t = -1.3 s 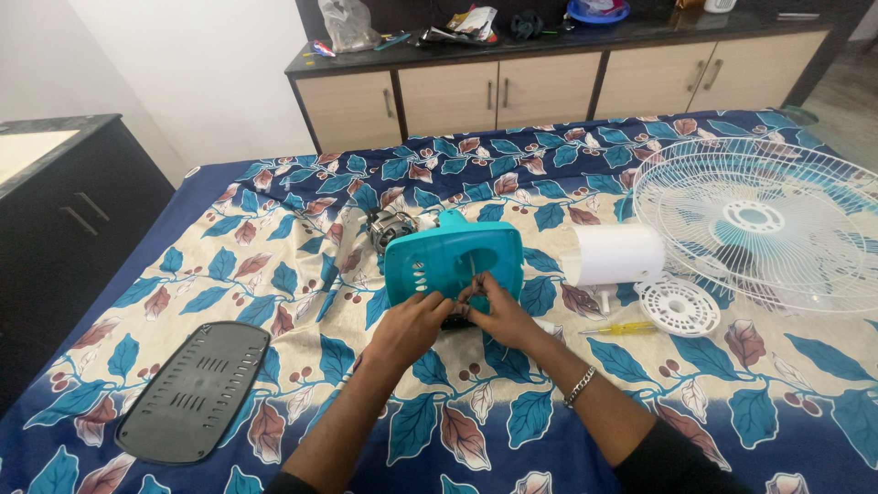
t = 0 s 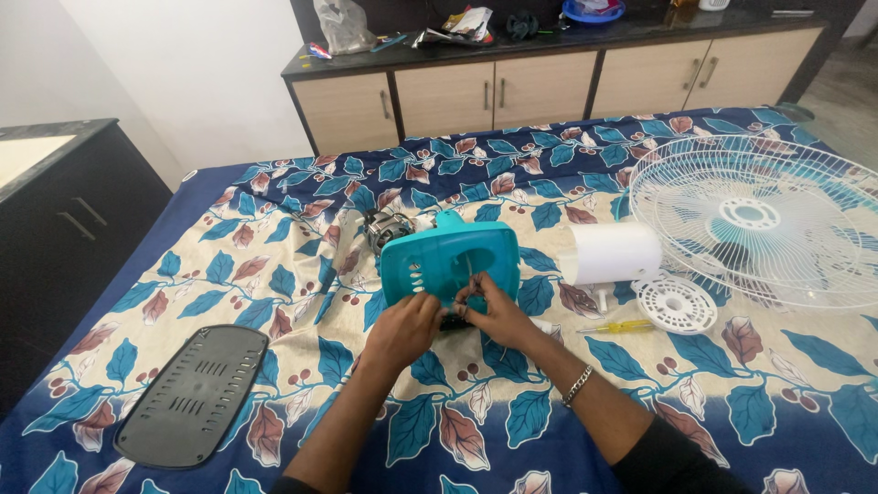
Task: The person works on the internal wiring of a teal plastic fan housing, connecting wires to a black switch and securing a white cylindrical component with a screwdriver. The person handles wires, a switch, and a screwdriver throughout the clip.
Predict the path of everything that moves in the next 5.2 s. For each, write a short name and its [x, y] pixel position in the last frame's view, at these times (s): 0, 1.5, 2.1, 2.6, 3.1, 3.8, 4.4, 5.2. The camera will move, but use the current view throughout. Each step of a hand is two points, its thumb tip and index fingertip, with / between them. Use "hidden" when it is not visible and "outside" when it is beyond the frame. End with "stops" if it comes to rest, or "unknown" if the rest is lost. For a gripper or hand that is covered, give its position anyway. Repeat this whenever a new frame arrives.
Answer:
left hand: [443, 314]/[433, 312] [433, 304]/[443, 324] [444, 325]/[439, 322] [435, 308]/[445, 326] [444, 320]/[437, 319] [440, 311]/[451, 321] [436, 314]/[429, 315] [442, 315]/[446, 320]

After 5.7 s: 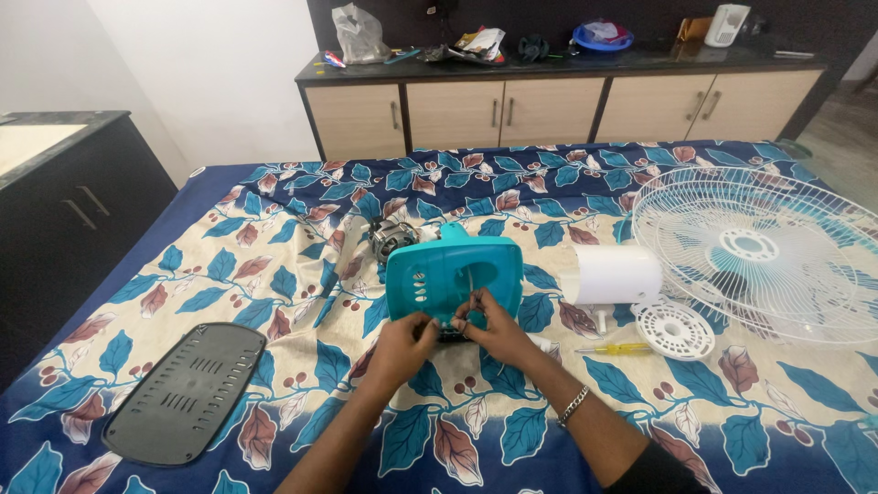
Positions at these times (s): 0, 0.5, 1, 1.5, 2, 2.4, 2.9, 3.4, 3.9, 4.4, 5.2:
left hand: [433, 326]/[430, 329] [437, 319]/[445, 336] [440, 327]/[437, 325] [443, 351]/[432, 324] [452, 339]/[440, 320] [439, 320]/[439, 307] [438, 318]/[436, 303] [443, 325]/[440, 307] stops
right hand: [454, 324]/[467, 308] [453, 324]/[468, 311] [455, 323]/[470, 311] [455, 322]/[469, 306] [468, 307]/[484, 294] [466, 311]/[484, 296] [462, 313]/[478, 298] stops

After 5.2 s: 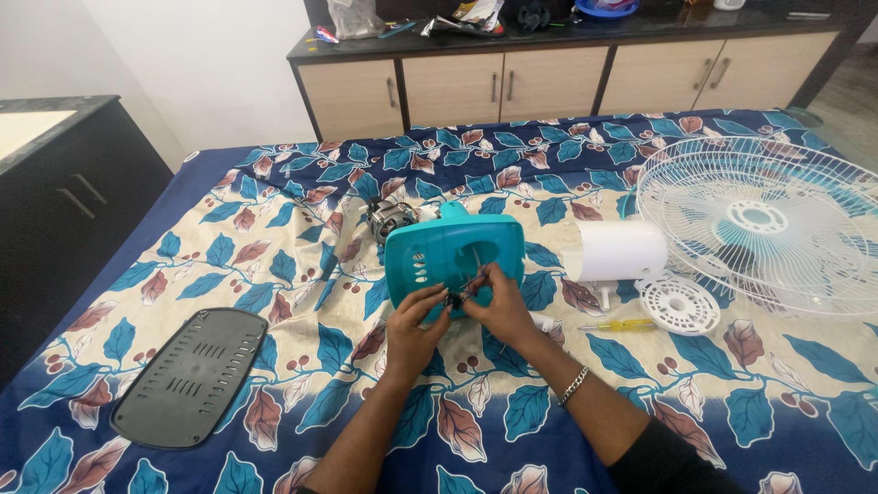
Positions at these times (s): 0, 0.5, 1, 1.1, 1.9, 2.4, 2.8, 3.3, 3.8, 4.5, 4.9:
left hand: [448, 311]/[445, 292] [446, 311]/[440, 290] [445, 319]/[438, 307] [445, 320]/[438, 306] [453, 325]/[434, 290] [442, 321]/[439, 291] [443, 316]/[434, 298] [440, 315]/[431, 300] [446, 310]/[425, 294] [463, 330]/[439, 300] [451, 322]/[438, 295]
right hand: [463, 300]/[477, 281] [458, 298]/[475, 281] [461, 311]/[468, 290] [462, 312]/[469, 291] [462, 318]/[461, 298] [462, 322]/[460, 303] [460, 322]/[461, 307] [459, 320]/[461, 308] [460, 315]/[467, 300] [464, 308]/[474, 290] [466, 310]/[472, 288]

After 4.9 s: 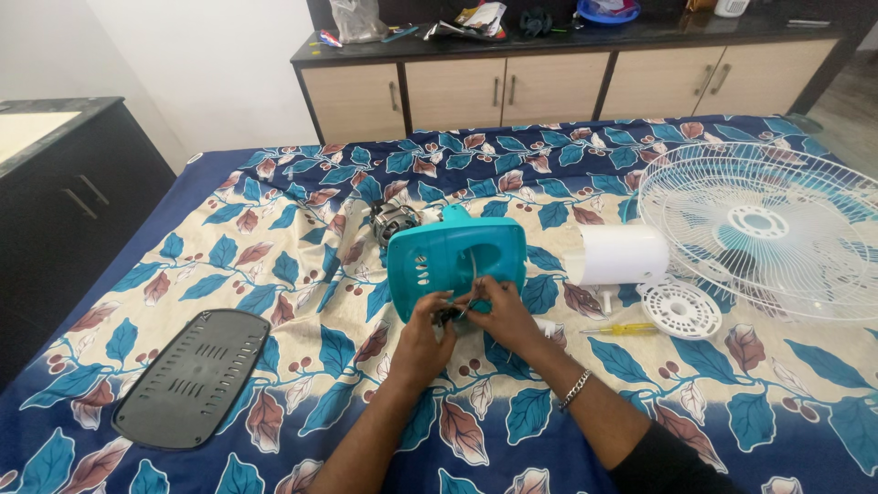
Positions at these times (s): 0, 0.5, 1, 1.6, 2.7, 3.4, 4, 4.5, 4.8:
black push-button switch: [446, 314] [443, 317] [445, 318] [447, 316] [447, 319] [448, 318] [447, 310] [442, 297] [439, 298]
left hand: [451, 325]/[439, 298] [444, 322]/[428, 292] [441, 322]/[429, 292] [440, 367]/[430, 330] unknown
right hand: [466, 313]/[472, 292] [460, 318]/[462, 293] [458, 314]/[465, 294] [459, 314]/[463, 290] [461, 314]/[464, 292] [462, 318]/[466, 297] [463, 308]/[474, 287] [466, 305]/[474, 282] [462, 297]/[474, 273]

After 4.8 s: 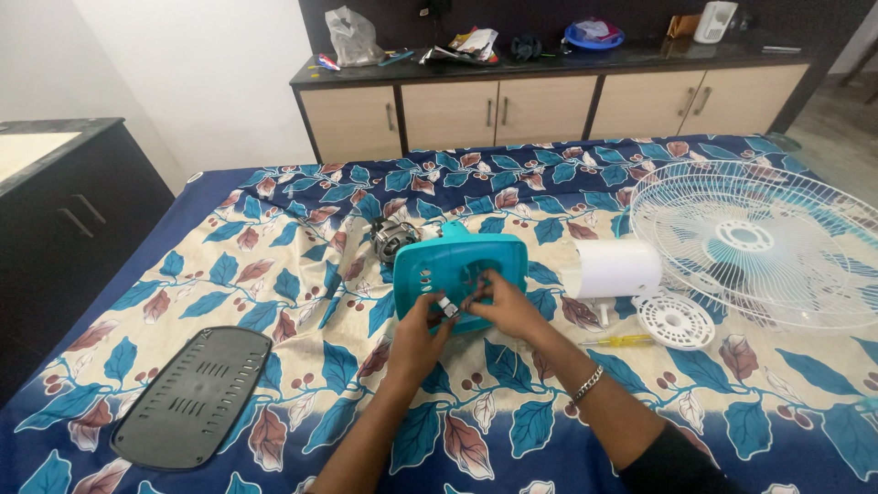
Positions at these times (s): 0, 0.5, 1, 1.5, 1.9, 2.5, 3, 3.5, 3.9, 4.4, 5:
left hand: [453, 321]/[441, 295] [449, 317]/[432, 295] [448, 317]/[429, 296] [449, 319]/[431, 297] [450, 319]/[431, 298] [442, 321]/[436, 297] [459, 341]/[450, 312] [460, 335]/[442, 307] [451, 322]/[440, 310] [449, 323]/[437, 312] [454, 323]/[438, 304]
right hand: [466, 308]/[477, 285] [469, 305]/[485, 286] [464, 316]/[459, 300] [465, 314]/[463, 302] [464, 315]/[464, 303] [465, 311]/[466, 286] [468, 312]/[472, 288] [469, 309]/[479, 285] [475, 324]/[469, 304] [470, 328]/[466, 304] [580, 333]/[590, 325]

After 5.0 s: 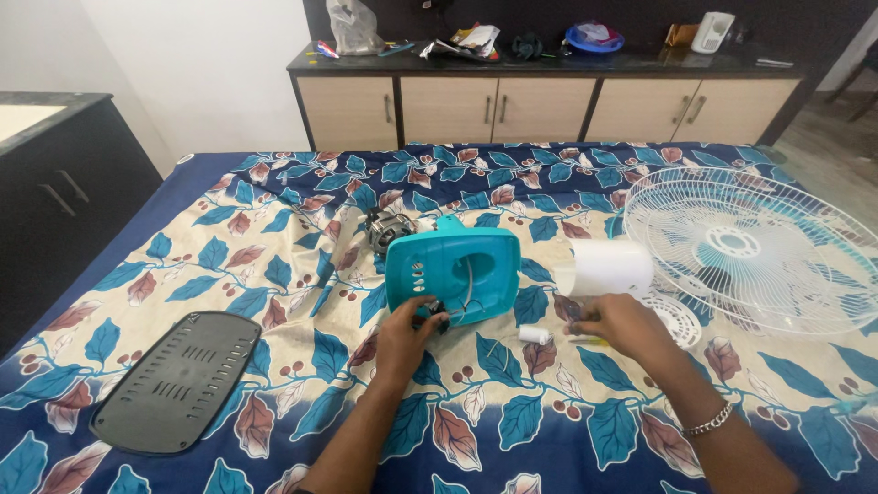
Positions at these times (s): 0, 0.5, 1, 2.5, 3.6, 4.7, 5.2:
black push-button switch: [435, 313] [438, 313] [433, 303] [432, 285] [438, 303] [424, 292] [422, 293]
grey cable with thin wires: [469, 284] [469, 284] [469, 284] hidden hidden hidden [447, 297]
left hand: [447, 318]/[431, 299] [454, 328]/[436, 300] [445, 317]/[428, 286] [399, 289]/[373, 260] [425, 313]/[396, 289] [418, 309]/[383, 273] [416, 307]/[377, 271]
right hand: [571, 331]/[580, 324] [577, 334]/[581, 328] [535, 332]/[541, 326] [440, 291]/[446, 280] [449, 307]/[449, 294] [430, 298]/[432, 288] [451, 284]/[453, 276]

